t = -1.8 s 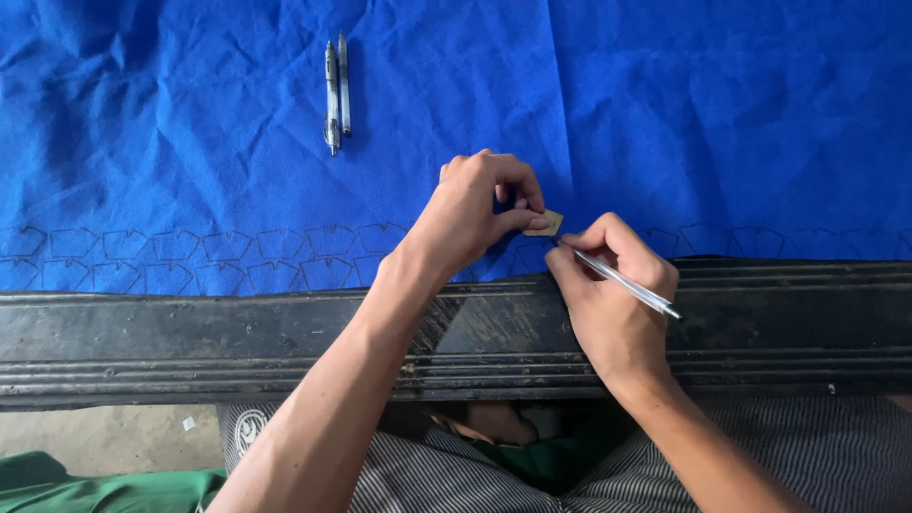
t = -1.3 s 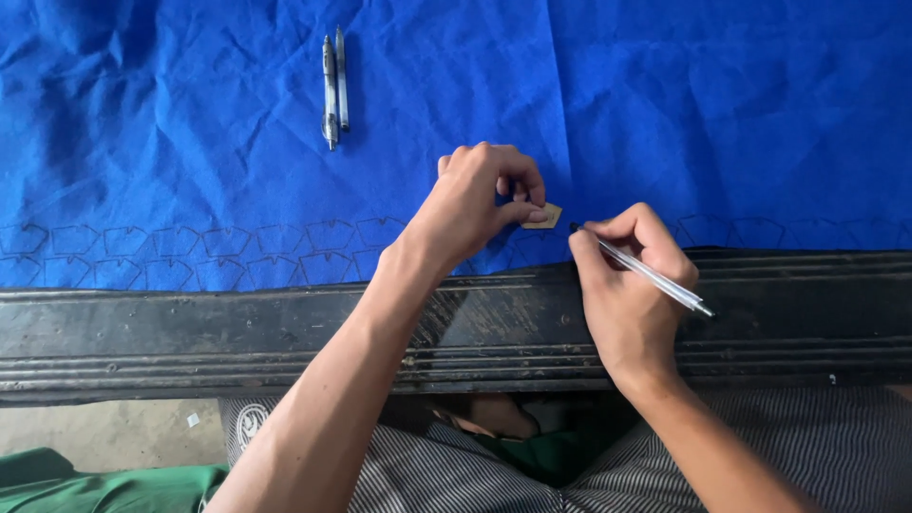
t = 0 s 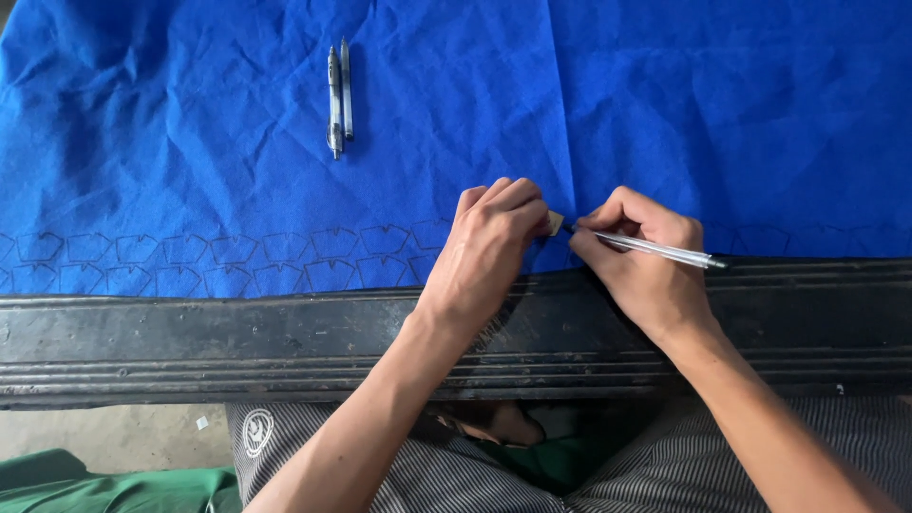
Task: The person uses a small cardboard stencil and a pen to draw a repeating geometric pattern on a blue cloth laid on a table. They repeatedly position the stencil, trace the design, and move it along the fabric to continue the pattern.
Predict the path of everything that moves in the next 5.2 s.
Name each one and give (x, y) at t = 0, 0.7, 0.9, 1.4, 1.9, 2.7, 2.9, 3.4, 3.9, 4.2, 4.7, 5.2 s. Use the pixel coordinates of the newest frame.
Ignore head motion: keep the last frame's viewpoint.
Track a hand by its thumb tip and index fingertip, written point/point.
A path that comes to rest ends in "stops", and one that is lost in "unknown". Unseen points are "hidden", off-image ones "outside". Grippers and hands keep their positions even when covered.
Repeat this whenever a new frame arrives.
right hand: (578, 234)/(588, 228) (589, 229)/(592, 226) (585, 232)/(590, 228) (580, 232)/(590, 228) (584, 233)/(593, 233) (584, 230)/(591, 226) (578, 238)/(585, 235) (584, 230)/(589, 227) (575, 237)/(585, 238) (577, 237)/(586, 238) (586, 230)/(591, 227) (588, 218)/(597, 223)

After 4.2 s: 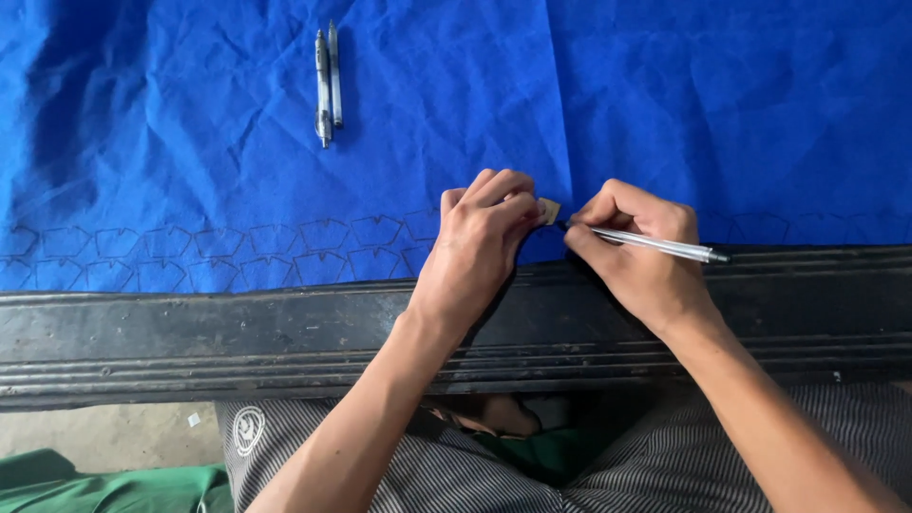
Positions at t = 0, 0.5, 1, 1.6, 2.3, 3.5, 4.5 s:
clear ballpoint pen with black ends: (641, 241) (644, 234) (661, 233) (616, 212) (617, 211) (581, 129) (580, 137)
left hand: (542, 219)/(535, 228) (541, 218)/(537, 228) (540, 220)/(537, 230) (555, 232)/(549, 229) (577, 255)/(549, 219) (609, 271)/(551, 231) (576, 258)/(551, 222)
right hand: (574, 227)/(584, 228) (584, 219)/(589, 216) (586, 207)/(595, 211) (550, 209)/(551, 197) (548, 207)/(552, 198) (498, 154)/(537, 176) (503, 162)/(546, 180)

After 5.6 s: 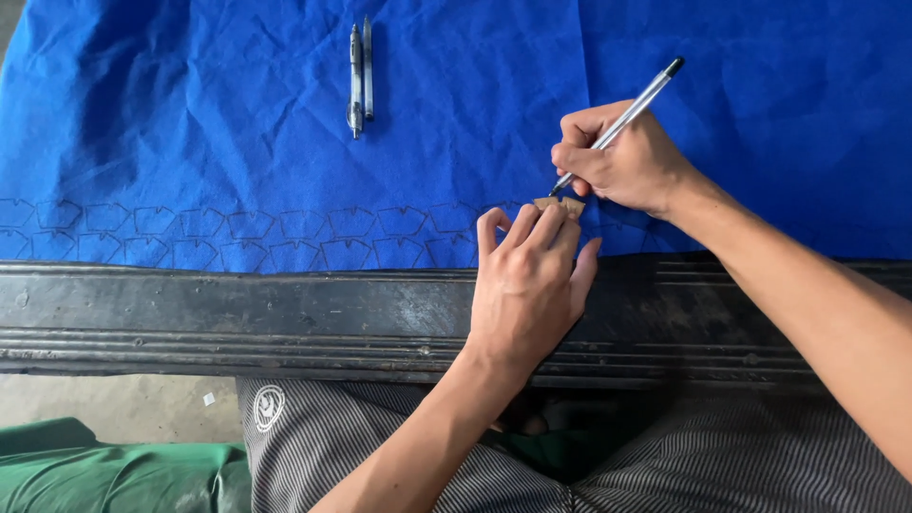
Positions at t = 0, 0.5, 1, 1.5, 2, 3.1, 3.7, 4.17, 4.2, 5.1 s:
clear ballpoint pen with black ends: (617, 127) (622, 123) (617, 123) (618, 127) (637, 132) (637, 139) (614, 122) (602, 117) (600, 116) (641, 114)
right hand: (545, 151)/(589, 169) (552, 146)/(598, 164) (550, 149)/(592, 166) (544, 152)/(592, 169) (568, 147)/(600, 177) (556, 146)/(593, 182) (551, 150)/(593, 175) (540, 145)/(595, 168) (540, 145)/(595, 168) (575, 127)/(609, 160)

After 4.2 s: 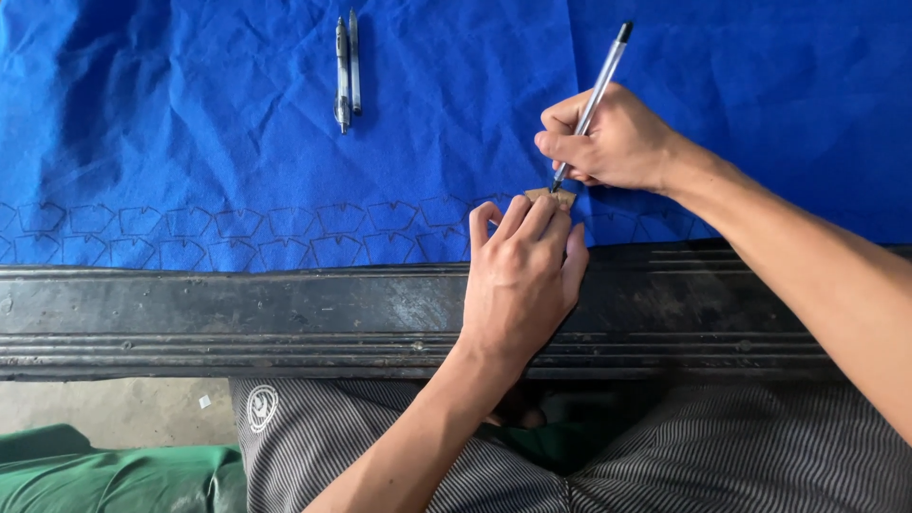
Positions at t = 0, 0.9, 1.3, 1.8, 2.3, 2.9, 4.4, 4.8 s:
clear ballpoint pen with black ends: (591, 108) (633, 104) (634, 124) (632, 124) (633, 124) (634, 121) (641, 127) (642, 126)
right hand: (532, 138)/(587, 161) (566, 119)/(602, 153) (552, 133)/(593, 170) (556, 142)/(595, 173) (558, 140)/(592, 172) (557, 138)/(593, 172) (579, 144)/(617, 173) (569, 146)/(608, 179)

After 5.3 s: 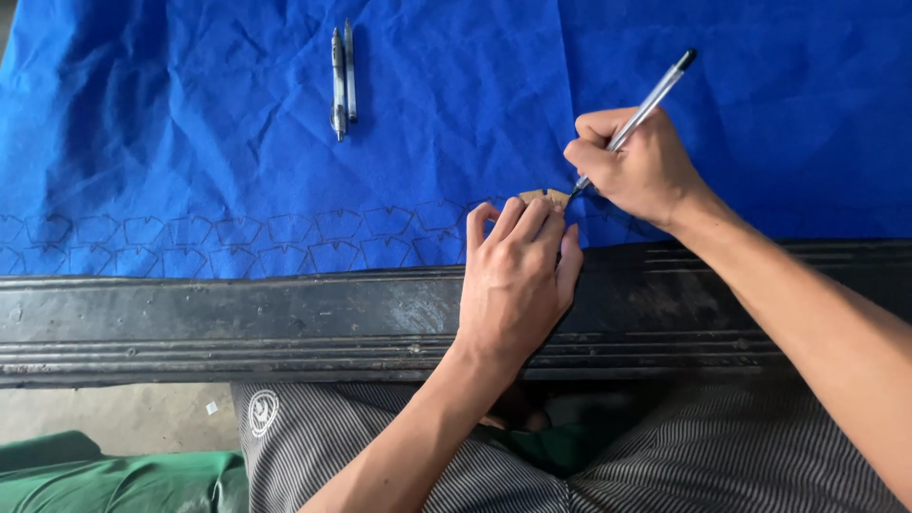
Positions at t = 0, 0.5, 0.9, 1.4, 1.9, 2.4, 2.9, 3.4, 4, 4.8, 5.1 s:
clear ballpoint pen with black ends: (631, 125) (697, 141) (635, 214) (639, 213) (614, 216) (628, 229) (421, 118) (428, 144) (432, 162) (453, 194) (458, 193)
left hand: (572, 228)/(565, 219) (559, 233)/(566, 209) (533, 215)/(558, 218) (543, 211)/(532, 204) (529, 197)/(534, 200) (611, 222)/(621, 207) (398, 107)/(410, 111) (464, 147)/(470, 157) (500, 174)/(474, 171) (519, 209)/(509, 202) (521, 208)/(512, 203)
right hand: (572, 144)/(611, 172) (605, 104)/(586, 138) (558, 204)/(557, 192) (562, 204)/(557, 195) (537, 207)/(535, 192) (603, 216)/(588, 223) (551, 200)/(553, 201) (541, 202)/(536, 193) (537, 207)/(534, 195) stops

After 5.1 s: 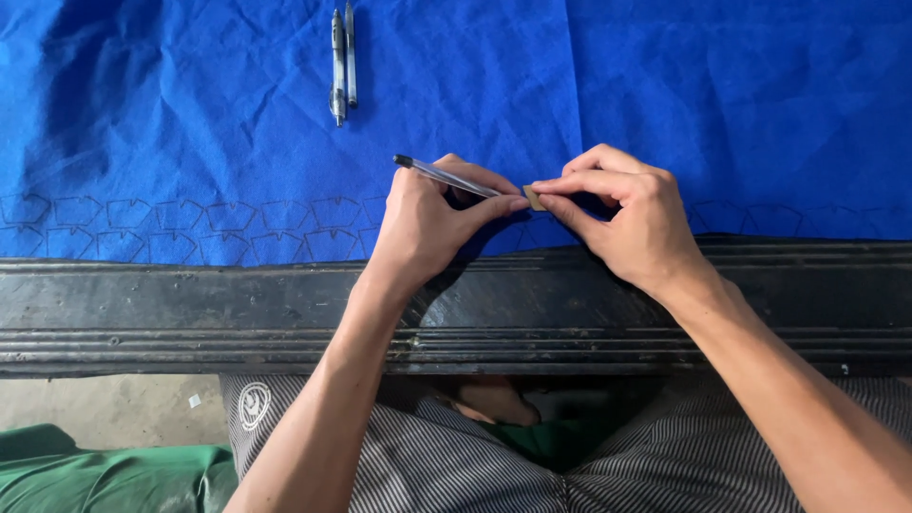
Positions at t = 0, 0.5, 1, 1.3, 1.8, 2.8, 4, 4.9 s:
clear ballpoint pen with black ends: (460, 182) (465, 178) (458, 173) (458, 172) (454, 172) (456, 178) (405, 133) (603, 140)
small cardboard stencil: (539, 198) (538, 198) (538, 198) (540, 198) (538, 198) (537, 198) (541, 196) (574, 150)
left hand: (525, 199)/(516, 194) (529, 203)/(522, 198) (520, 191)/(515, 193) (522, 190)/(516, 189) (518, 184)/(512, 182) (518, 191)/(511, 187) (480, 128)/(476, 142) (581, 201)/(547, 208)
right hand: (537, 202)/(532, 183) (537, 201)/(533, 184) (536, 201)/(532, 183) (537, 200)/(533, 182) (536, 200)/(531, 183) (538, 198)/(531, 183) (547, 185)/(538, 178) (597, 114)/(559, 138)

